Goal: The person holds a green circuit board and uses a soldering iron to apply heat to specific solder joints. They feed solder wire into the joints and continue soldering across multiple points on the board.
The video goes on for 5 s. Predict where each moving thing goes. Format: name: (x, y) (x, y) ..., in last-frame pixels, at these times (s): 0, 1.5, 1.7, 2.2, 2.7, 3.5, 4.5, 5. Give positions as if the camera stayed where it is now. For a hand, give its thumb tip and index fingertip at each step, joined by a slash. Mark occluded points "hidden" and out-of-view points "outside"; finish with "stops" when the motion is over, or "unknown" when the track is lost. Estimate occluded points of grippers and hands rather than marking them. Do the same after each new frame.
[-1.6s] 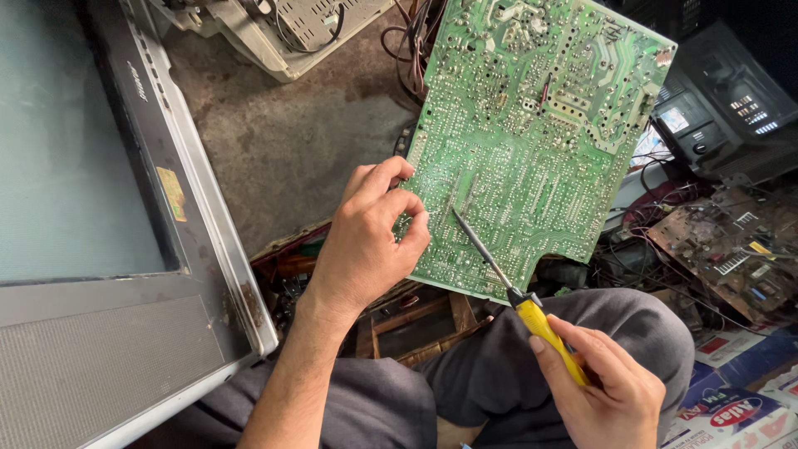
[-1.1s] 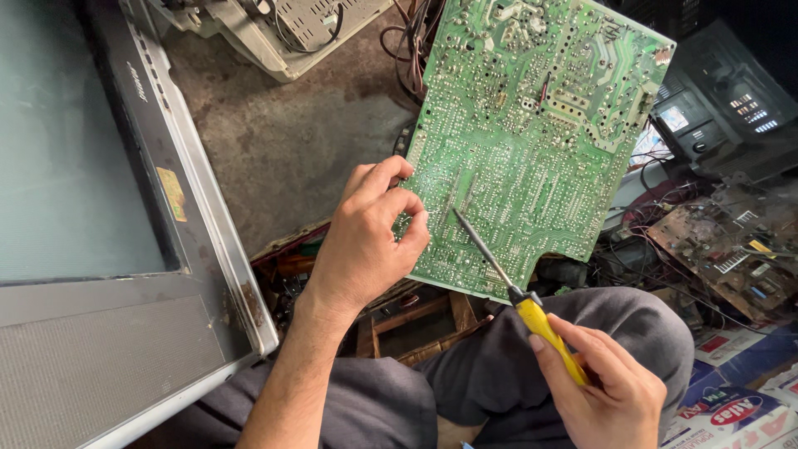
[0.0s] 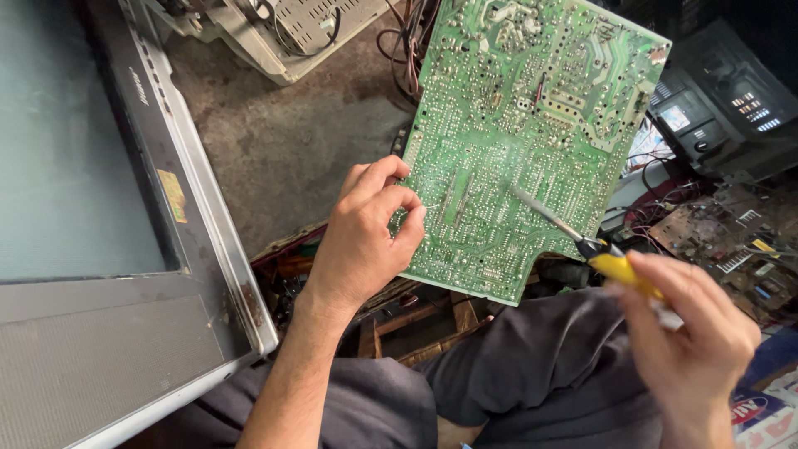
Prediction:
yellow-handled soldering iron: (596, 253) (385, 275) (399, 291) (464, 296) (542, 313) (678, 342) (425, 331) (347, 251)
small round flux tin: hidden hidden hidden hidden outside (365, 351) (309, 178) (309, 178)
short piece of solder wire: (430, 207) hidden (345, 389) (400, 385) (465, 380) (563, 374) (395, 388) (362, 437)
left hand: (421, 208)/(412, 208) (304, 441)/(294, 445) (336, 406)/(333, 402) (369, 427)/(351, 416) outside (381, 354)/(315, 332) (395, 404)/(383, 393) (359, 434)/(346, 438)
right hand: (624, 278)/(639, 256) (397, 316)/(402, 278) (393, 360)/(401, 311) (433, 357)/(447, 318) unknown

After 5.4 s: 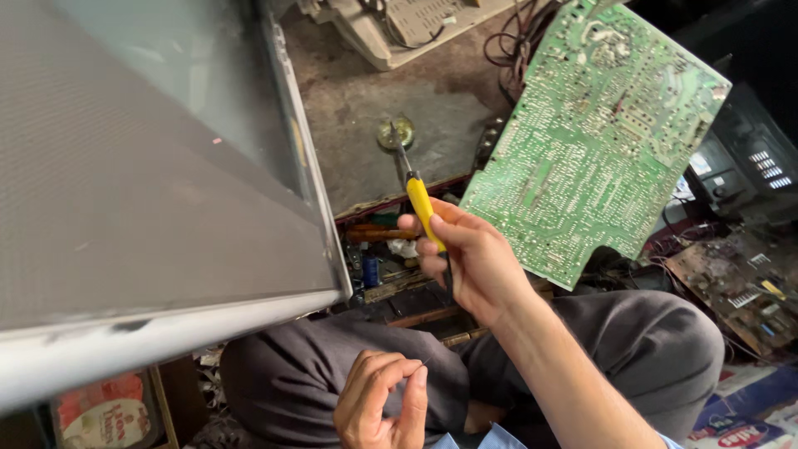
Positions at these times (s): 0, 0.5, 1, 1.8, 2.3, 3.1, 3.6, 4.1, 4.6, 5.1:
yellow-handled soldering iron: (418, 193) (608, 314) (571, 291) (561, 284) (573, 289) (595, 286) (642, 247) (619, 233) (613, 232) (626, 223)
short piece of solder wire: (425, 363) (479, 239) (495, 209) (491, 207) (493, 208) (489, 208) stops
left hand: (421, 365)/(412, 364) (470, 241)/(465, 235) (486, 213)/(485, 208) (484, 210)/(480, 207) (484, 212)/(483, 207) (481, 210)/(479, 207) (479, 210)/(474, 211) stops
right hand: (440, 221)/(417, 196) (608, 349)/(627, 316) (581, 323)/(593, 294) (571, 315)/(581, 287) (583, 325)/(598, 297) (601, 319)/(620, 291) (659, 268)/(677, 244) (637, 249)/(654, 230) (632, 249)/(648, 233) (652, 245)/(664, 218)

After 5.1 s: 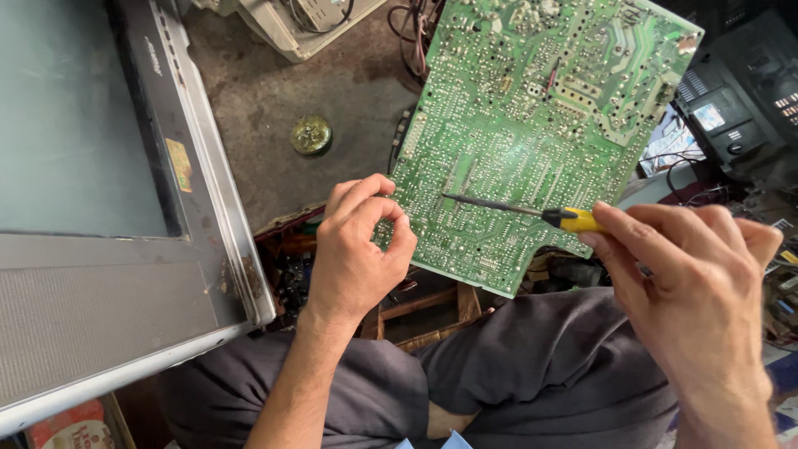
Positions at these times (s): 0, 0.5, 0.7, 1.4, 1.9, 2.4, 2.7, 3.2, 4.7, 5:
yellow-handled soldering iron: (564, 220) (649, 212) (609, 235) (351, 184) (505, 292) (503, 302) (495, 295) (489, 297) (602, 248) (596, 218)
short piece of solder wire: (410, 215) (414, 216) (414, 218) (324, 372) (357, 305) (378, 273) (378, 273) (378, 275) (385, 240) (415, 202)
left hand: (401, 216)/(393, 219) (405, 216)/(399, 217) (407, 220)/(401, 218) (319, 372)/(305, 373) (349, 311)/(340, 305) (371, 276)/(362, 267) (370, 275)/(363, 269) (371, 279)/(364, 273) (379, 245)/(373, 239) (407, 206)/(403, 200)
right hand: (592, 244)/(604, 213) (665, 248)/(682, 220) (618, 282)/(633, 248) (358, 200)/(361, 184) (519, 338)/(528, 298) (520, 347)/(526, 312) (511, 339)/(516, 304) (504, 339)/(508, 305) (588, 289)/(624, 262) (612, 239)/(635, 221)

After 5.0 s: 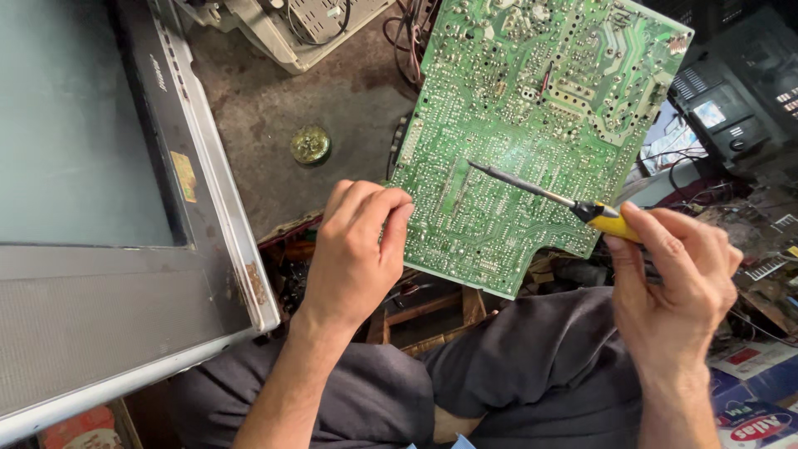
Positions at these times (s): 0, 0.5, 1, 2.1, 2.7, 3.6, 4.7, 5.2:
yellow-handled soldering iron: (596, 215) (571, 229) (554, 229) (616, 205) (584, 201) (579, 201) (566, 200) (563, 200)
short piece of solder wire: (415, 203) (421, 202) (418, 198) (413, 173) (428, 163) (440, 169) (434, 180) (433, 181)
left hand: (407, 207)/(403, 201) (412, 203)/(404, 199) (404, 199)/(399, 203) (409, 177)/(403, 174) (418, 169)/(418, 158) (428, 172)/(423, 167) (419, 178)/(412, 184) (419, 178)/(411, 185)
right hand: (613, 235)/(636, 216) (583, 244)/(605, 227) (566, 245)/(586, 226) (631, 235)/(653, 208) (596, 214)/(623, 198) (589, 214)/(613, 195) (576, 216)/(599, 191) (574, 215)/(596, 191)

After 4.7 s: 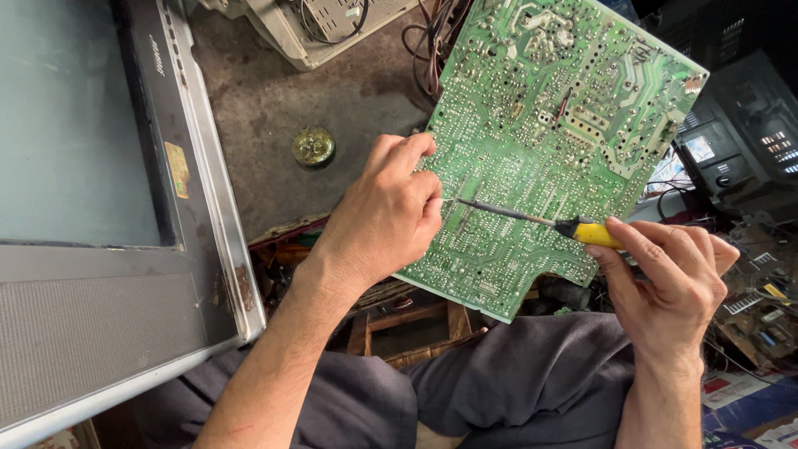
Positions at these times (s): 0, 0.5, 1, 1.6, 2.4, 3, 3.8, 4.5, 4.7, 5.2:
left hand: (433, 198)/(425, 202) (432, 197)/(423, 203) (432, 197)/(424, 202) (432, 193)/(427, 196) (432, 196)/(426, 203) (433, 194)/(427, 199) (434, 195)/(429, 196) stops

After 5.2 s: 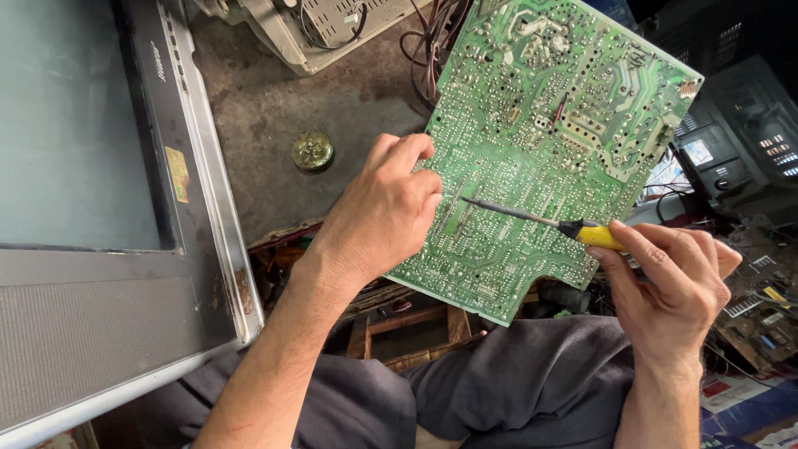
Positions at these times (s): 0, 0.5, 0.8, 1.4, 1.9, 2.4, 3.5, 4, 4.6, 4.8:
yellow-handled soldering iron: (580, 231) (572, 230) (570, 231) (574, 231) (599, 233) (601, 233) (577, 229) stops
short piece of solder wire: (448, 196) (447, 198) (446, 197) (418, 176) (393, 196) (423, 192) (448, 193) stops
left hand: (438, 196)/(434, 194) (435, 198)/(434, 195) (436, 198)/(432, 196) (411, 180)/(406, 172) (384, 197)/(376, 189) (412, 196)/(404, 189) (434, 196)/(426, 198) stops
right hand: (590, 248)/(615, 226) (584, 249)/(608, 225) (583, 248)/(607, 223) (584, 249)/(609, 222) (608, 250)/(640, 234) (607, 249)/(638, 234) (585, 245)/(613, 226) stops

